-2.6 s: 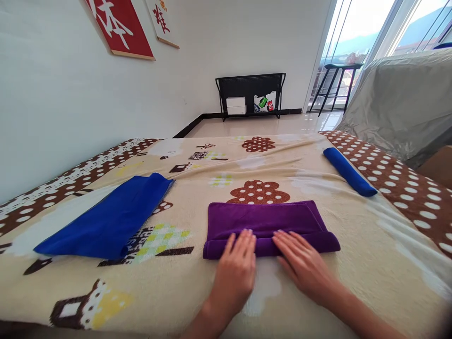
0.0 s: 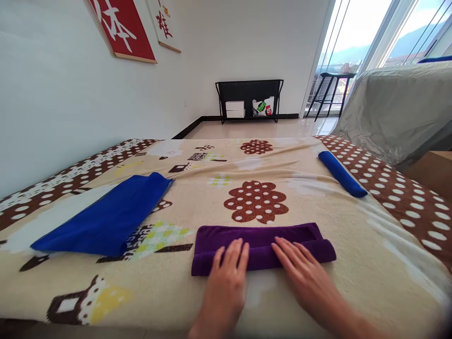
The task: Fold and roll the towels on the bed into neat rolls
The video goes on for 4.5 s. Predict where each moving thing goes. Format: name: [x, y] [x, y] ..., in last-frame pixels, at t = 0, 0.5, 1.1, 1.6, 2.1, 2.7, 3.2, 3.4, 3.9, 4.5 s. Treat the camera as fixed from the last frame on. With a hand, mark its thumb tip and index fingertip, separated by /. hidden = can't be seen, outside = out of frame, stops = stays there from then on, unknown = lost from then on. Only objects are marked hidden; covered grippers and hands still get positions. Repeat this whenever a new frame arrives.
purple towel: [261, 248] [257, 245] [257, 244] [260, 244] [257, 231] [252, 224] [265, 228] [302, 205] [325, 221] [348, 118]
left hand: [238, 269]/[248, 246] [225, 256]/[224, 238] [224, 246]/[219, 228] [201, 272]/[214, 255] [219, 230]/[225, 225] [222, 241]/[220, 221] [222, 235]/[227, 226] [256, 246]/[257, 230] [318, 303]/[310, 276] [303, 263]/[299, 233]
right hand: [297, 267]/[276, 246] [295, 256]/[292, 232] [302, 246]/[294, 225] [325, 261]/[313, 245] [298, 227]/[288, 216] [294, 232]/[287, 214] [325, 211]/[316, 210] [363, 171]/[351, 160] [355, 89]/[353, 111] [367, 53]/[377, 71]

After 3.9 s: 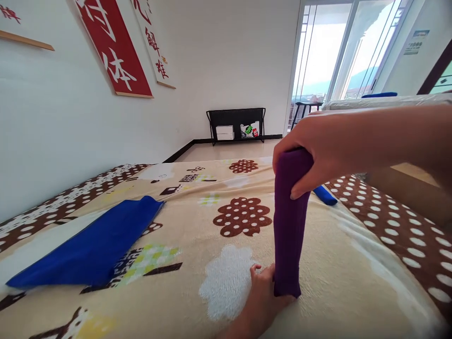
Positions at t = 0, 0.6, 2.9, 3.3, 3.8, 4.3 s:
purple towel: [290, 224] [307, 143] [308, 186] stops
royal blue towel: [94, 247] [94, 247] [137, 191] [268, 209] [262, 217] [255, 221]
left hand: [296, 303]/[290, 279] [286, 270]/[282, 242] [189, 192]/[184, 189] [258, 234]/[253, 246] [241, 236]/[240, 236] [217, 215]/[220, 208]
right hand: [293, 130]/[300, 141] [308, 102]/[319, 111] unknown

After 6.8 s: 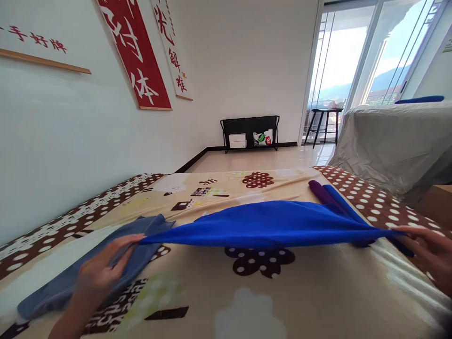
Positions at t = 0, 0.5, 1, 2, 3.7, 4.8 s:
royal blue towel: [272, 226] [271, 266] [271, 308] [256, 277] [256, 296] [261, 291]

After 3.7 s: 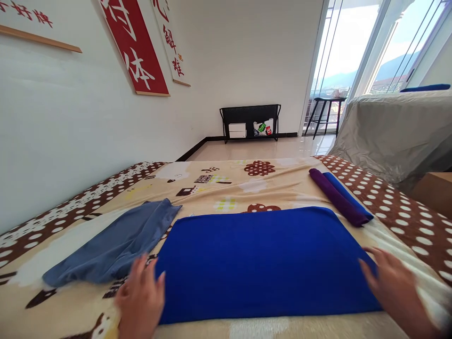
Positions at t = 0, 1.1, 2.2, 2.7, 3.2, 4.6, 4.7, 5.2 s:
royal blue towel: [261, 264] [264, 263] [256, 256] [256, 255] [256, 256] [258, 263] stops
left hand: [186, 258]/[186, 234] [227, 216]/[228, 204] [194, 223]/[183, 218] [192, 228]/[185, 220] [193, 227]/[183, 220] [194, 217]/[187, 212] [193, 214]/[185, 210] [194, 216]/[194, 210]
right hand: [333, 252]/[337, 226] [284, 213]/[283, 202] [308, 213]/[319, 204] [317, 221]/[322, 212] [320, 220]/[323, 212] [311, 211]/[314, 205] stops

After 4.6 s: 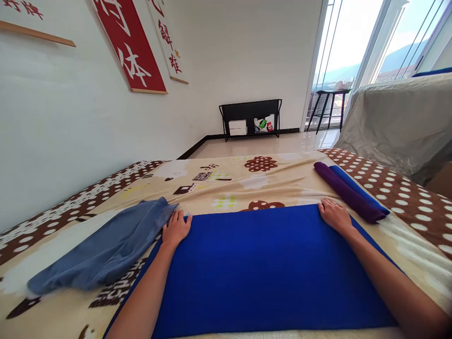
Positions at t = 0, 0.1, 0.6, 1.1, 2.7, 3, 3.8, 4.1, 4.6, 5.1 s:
royal blue towel: [260, 266] [258, 265] [259, 266] [261, 263] hidden [253, 278] [259, 265] [262, 268] [261, 267] [262, 264]
left hand: [191, 217]/[183, 211] [190, 214]/[182, 209] [191, 216]/[190, 209] [243, 223]/[242, 211] unknown
right hand: [317, 208]/[320, 202] [316, 207]/[320, 201] [314, 206]/[317, 199] [268, 219]/[268, 209] unknown

